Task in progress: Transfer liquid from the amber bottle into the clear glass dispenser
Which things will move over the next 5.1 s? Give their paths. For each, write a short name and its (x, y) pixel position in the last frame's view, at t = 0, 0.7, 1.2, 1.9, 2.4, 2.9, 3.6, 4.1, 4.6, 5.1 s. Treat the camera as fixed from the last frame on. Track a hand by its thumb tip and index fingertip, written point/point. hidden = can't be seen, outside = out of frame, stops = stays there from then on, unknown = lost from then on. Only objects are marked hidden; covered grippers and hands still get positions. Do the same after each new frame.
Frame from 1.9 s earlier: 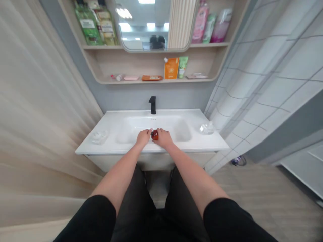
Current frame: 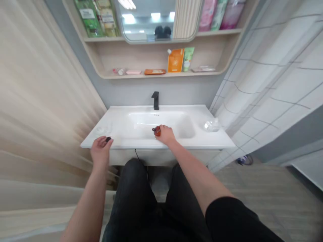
amber bottle: (158, 131) (158, 131) (158, 131) (163, 126) (163, 128) stops
black bottle cap: (108, 139) (91, 138) stops
clear glass bottle: (103, 130) (103, 130) (103, 131) (142, 124) (150, 126) stops
left hand: (113, 139)/(106, 137) (93, 139)/(90, 136) (109, 134)/(97, 131) (146, 129)/(140, 122) (153, 130)/(149, 123) (151, 131)/(151, 122) (150, 131)/(153, 122) stops

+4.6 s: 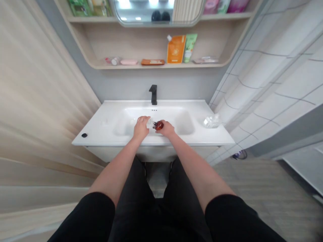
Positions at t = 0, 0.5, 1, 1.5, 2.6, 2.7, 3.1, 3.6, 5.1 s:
clear glass bottle: (149, 124) (149, 124) (149, 124) (150, 124) (150, 124) (150, 124) (149, 122) (150, 121) (153, 116)
left hand: (146, 128)/(151, 117) (146, 128)/(151, 118) (146, 128)/(151, 118) (145, 127)/(151, 118) (146, 127)/(152, 118) (146, 127)/(151, 118) (145, 126)/(152, 117) (145, 124)/(153, 116) (148, 119)/(157, 113)

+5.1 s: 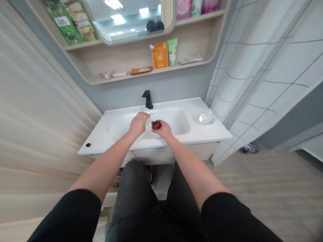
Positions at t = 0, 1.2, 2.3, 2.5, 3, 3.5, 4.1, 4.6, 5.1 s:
clear glass bottle: (147, 120) (149, 117) hidden hidden hidden hidden hidden (150, 115) (135, 128)
left hand: (142, 124)/(151, 116) (145, 119)/(154, 114) (152, 117)/(158, 116) (153, 117)/(159, 116) (155, 117)/(160, 117) (155, 117)/(161, 118) (154, 117)/(160, 117) (146, 120)/(152, 111) (139, 131)/(132, 128)

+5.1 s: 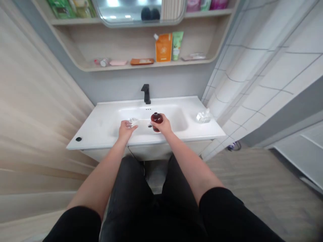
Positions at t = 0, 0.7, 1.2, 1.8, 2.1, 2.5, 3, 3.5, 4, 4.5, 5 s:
amber bottle: (157, 122) (211, 124) stops
clear glass bottle: (132, 123) (134, 125) (134, 125) (142, 126) (144, 127) (148, 128) stops
dispenser pump head: hidden hidden hidden hidden hidden hidden (101, 122) (133, 122) (142, 126) stops
left hand: (137, 126)/(129, 123) (139, 128)/(131, 123) (139, 129)/(131, 124) (143, 132)/(140, 121) (142, 134)/(142, 123) (108, 121)/(104, 119) (109, 123)/(103, 122) (135, 124)/(136, 121) (145, 127)/(145, 124) stops
right hand: (151, 123)/(157, 116) (205, 121)/(214, 118) (211, 119)/(226, 114) (145, 134)/(146, 122) (145, 135)/(148, 126) stops

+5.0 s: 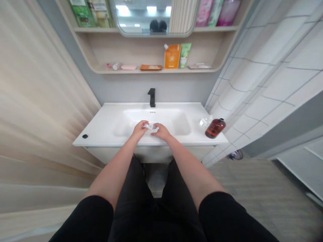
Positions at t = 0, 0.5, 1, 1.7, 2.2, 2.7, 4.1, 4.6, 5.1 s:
clear glass bottle: (153, 128) (154, 128) (154, 129) (154, 129) (154, 128) (152, 126) (101, 119) stops
left hand: (148, 129)/(149, 124) (148, 128)/(148, 123) (148, 129)/(148, 123) (148, 129)/(148, 124) (150, 128)/(148, 123) (150, 126)/(147, 121) (144, 131)/(140, 134) stops
right hand: (151, 135)/(153, 127) (151, 135)/(153, 126) (151, 135)/(152, 126) (151, 135)/(152, 126) (151, 135)/(152, 126) (151, 133)/(153, 121) (156, 131)/(154, 128) unknown

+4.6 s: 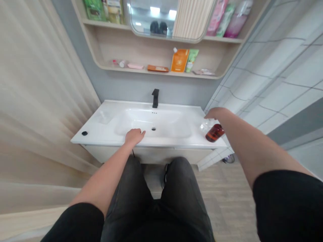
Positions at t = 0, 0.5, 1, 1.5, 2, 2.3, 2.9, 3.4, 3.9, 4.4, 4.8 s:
clear glass dispenser with white top: (206, 125) (204, 126) (167, 125) (153, 128) (158, 129) (157, 128) (154, 128) (157, 128) stops
left hand: (145, 131)/(142, 135) (146, 132)/(142, 135) (151, 135)/(148, 124) (157, 134)/(151, 126) (154, 129)/(154, 123) (158, 128)/(157, 125) (157, 128)/(155, 126) stops

